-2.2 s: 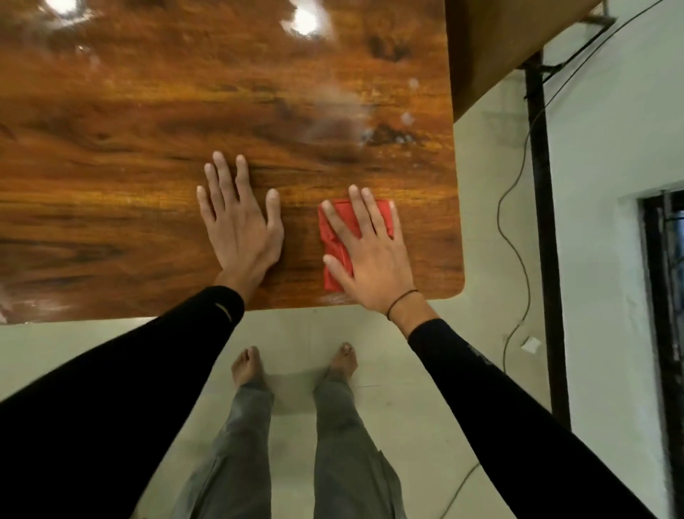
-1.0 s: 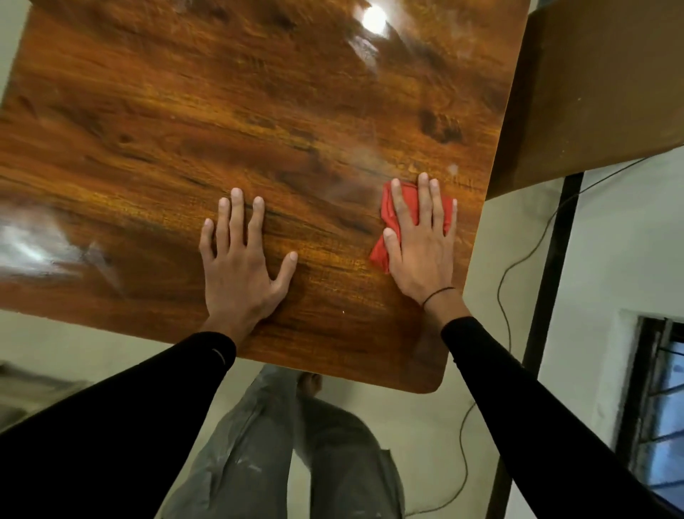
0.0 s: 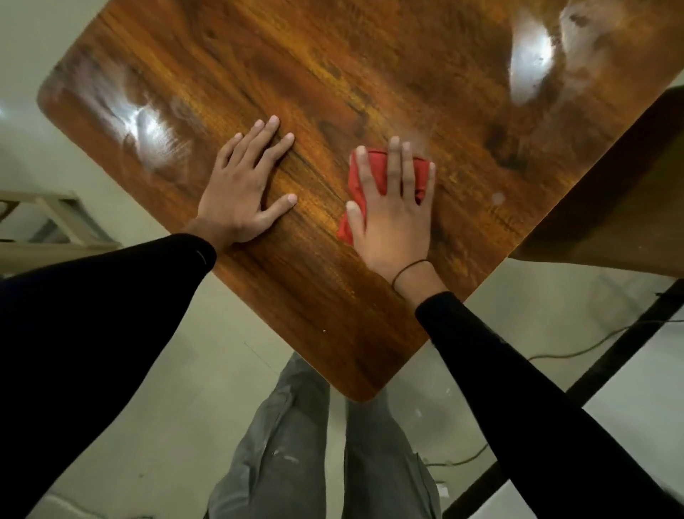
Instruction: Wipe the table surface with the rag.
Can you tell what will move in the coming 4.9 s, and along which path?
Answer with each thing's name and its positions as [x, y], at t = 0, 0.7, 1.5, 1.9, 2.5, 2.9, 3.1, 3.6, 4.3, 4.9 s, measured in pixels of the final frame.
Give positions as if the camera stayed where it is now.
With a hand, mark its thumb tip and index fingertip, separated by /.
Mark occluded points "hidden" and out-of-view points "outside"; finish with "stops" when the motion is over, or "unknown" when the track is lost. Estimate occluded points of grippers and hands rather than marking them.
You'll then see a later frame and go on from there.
red rag: [387, 197] [376, 257] [362, 212] [381, 283] [376, 311] [371, 185] [351, 215] [425, 114] [482, 155] [388, 147]
left hand: [298, 188]/[286, 128] [290, 182]/[284, 126] [260, 240]/[217, 221] [264, 236]/[219, 219] [263, 239]/[220, 221] [263, 239]/[216, 221] [268, 238]/[224, 217] [299, 235]/[253, 207] [315, 235]/[264, 204] [270, 234]/[210, 232]
right hand: [350, 197]/[370, 143] [357, 252]/[355, 217] [333, 242]/[324, 186] [386, 317]/[340, 295] [365, 350]/[332, 305] [352, 224]/[334, 169] [334, 254]/[308, 201] [393, 147]/[391, 85] [455, 181]/[460, 123] [353, 151]/[386, 96]

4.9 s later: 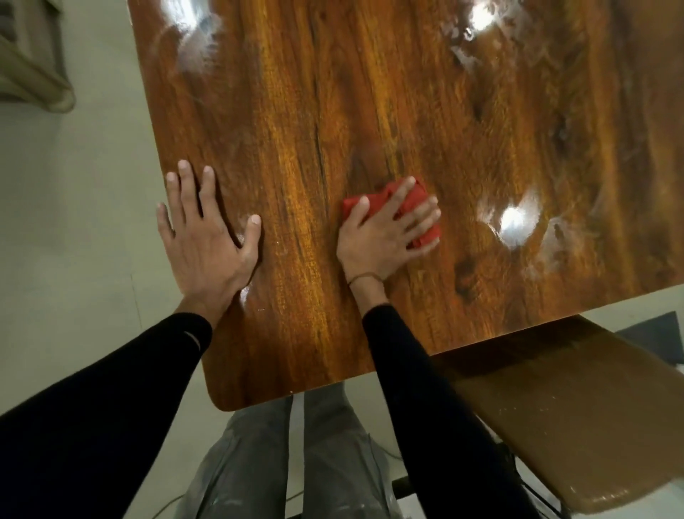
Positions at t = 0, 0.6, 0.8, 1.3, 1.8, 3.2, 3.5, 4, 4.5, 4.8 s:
red rag: [392, 216] [388, 160] [305, 140] [313, 84] [321, 130] [369, 70] [440, 35] [437, 187] [386, 211] [484, 235]
left hand: [250, 210]/[196, 167] [255, 214]/[193, 169] [225, 203]/[154, 178] [232, 209]/[156, 185] [259, 192]/[208, 146] [318, 151]/[285, 95] [318, 147]/[285, 93] [322, 148]/[288, 90] [321, 149]/[293, 92] [322, 145]/[294, 96]
right hand: [365, 198]/[417, 180] [354, 159]/[387, 114] [277, 161]/[273, 95] [281, 99]/[277, 39] [305, 159]/[276, 103] [347, 96]/[330, 36] [408, 45]/outside [405, 204]/[407, 148] [358, 227]/[362, 170] [452, 241]/[465, 194]

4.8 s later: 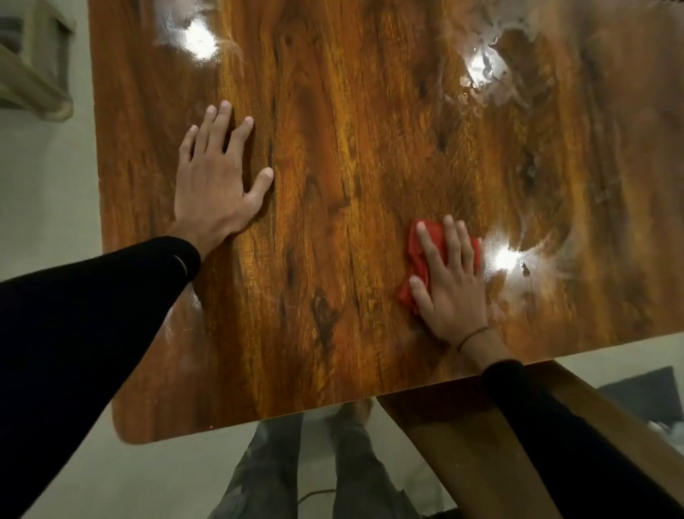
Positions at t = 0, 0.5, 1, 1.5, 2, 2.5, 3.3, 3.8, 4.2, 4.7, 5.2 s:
red rag: [441, 266] [405, 342] [510, 268] [594, 256] [598, 307] [584, 238] [645, 254] outside [665, 286] outside outside
left hand: [270, 160]/[244, 110] [413, 230]/[410, 203] [465, 245]/[454, 206] [483, 247]/[470, 204] [490, 250]/[469, 201] [490, 251]/[467, 205] [588, 260]/[566, 218] [590, 260]/[569, 217] [603, 263]/[572, 224] [676, 231]/[660, 192] [671, 230]/[658, 190]
right hand: [408, 271]/[424, 223] [376, 356]/[380, 301] [481, 273]/[499, 225] [569, 259]/[583, 217] [570, 319]/[570, 272] [553, 246]/[567, 199] [616, 268]/[627, 221] [660, 231]/[668, 192] [642, 299]/[645, 255] outside outside

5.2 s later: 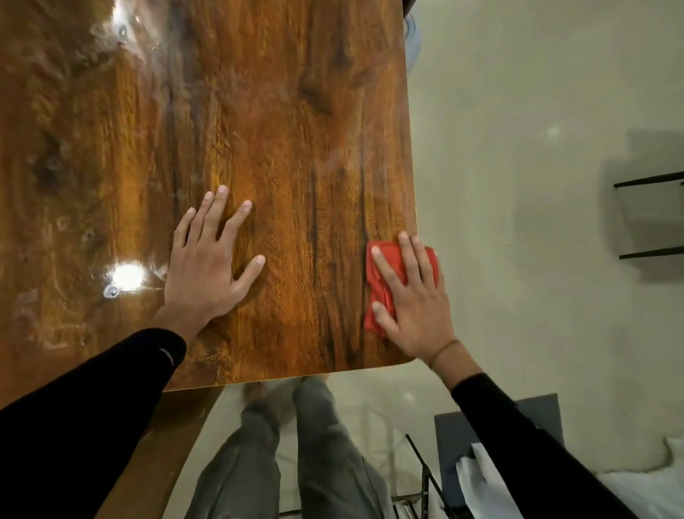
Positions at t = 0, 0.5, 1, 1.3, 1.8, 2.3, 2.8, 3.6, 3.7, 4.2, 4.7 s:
red rag: [401, 286] [349, 239] [309, 102] [300, 165] [153, 97] [140, 69] [176, 120] outside outside outside [368, 6]
left hand: [262, 248]/[240, 195] [256, 246]/[222, 192] [230, 231]/[160, 194] [231, 230]/[162, 195] [172, 219]/[87, 230] [185, 223]/[99, 232] [168, 188]/[102, 195] [224, 91]/[175, 34] [230, 97]/[191, 40] stops
right hand: [370, 296]/[378, 245] [323, 256]/[322, 201] [279, 114]/[289, 55] [299, 202]/[253, 159] [147, 134]/[93, 78] [133, 105]/[79, 49] [190, 158]/[119, 120] outside outside outside [346, 1]/outside

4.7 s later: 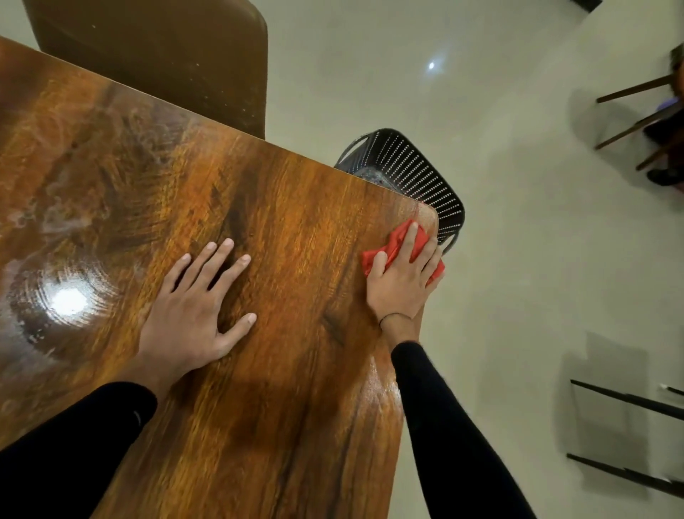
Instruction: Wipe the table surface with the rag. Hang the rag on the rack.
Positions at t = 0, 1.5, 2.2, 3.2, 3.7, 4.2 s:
red rag: [404, 257] [355, 331] [367, 452] outside outside outside
left hand: [254, 308]/[242, 250] [257, 311]/[242, 253] [268, 465]/[264, 399] [258, 497]/[242, 438] outside outside
right hand: [386, 248]/[423, 225] [325, 336]/[349, 289] [339, 446]/[383, 406] outside/[353, 501] outside outside

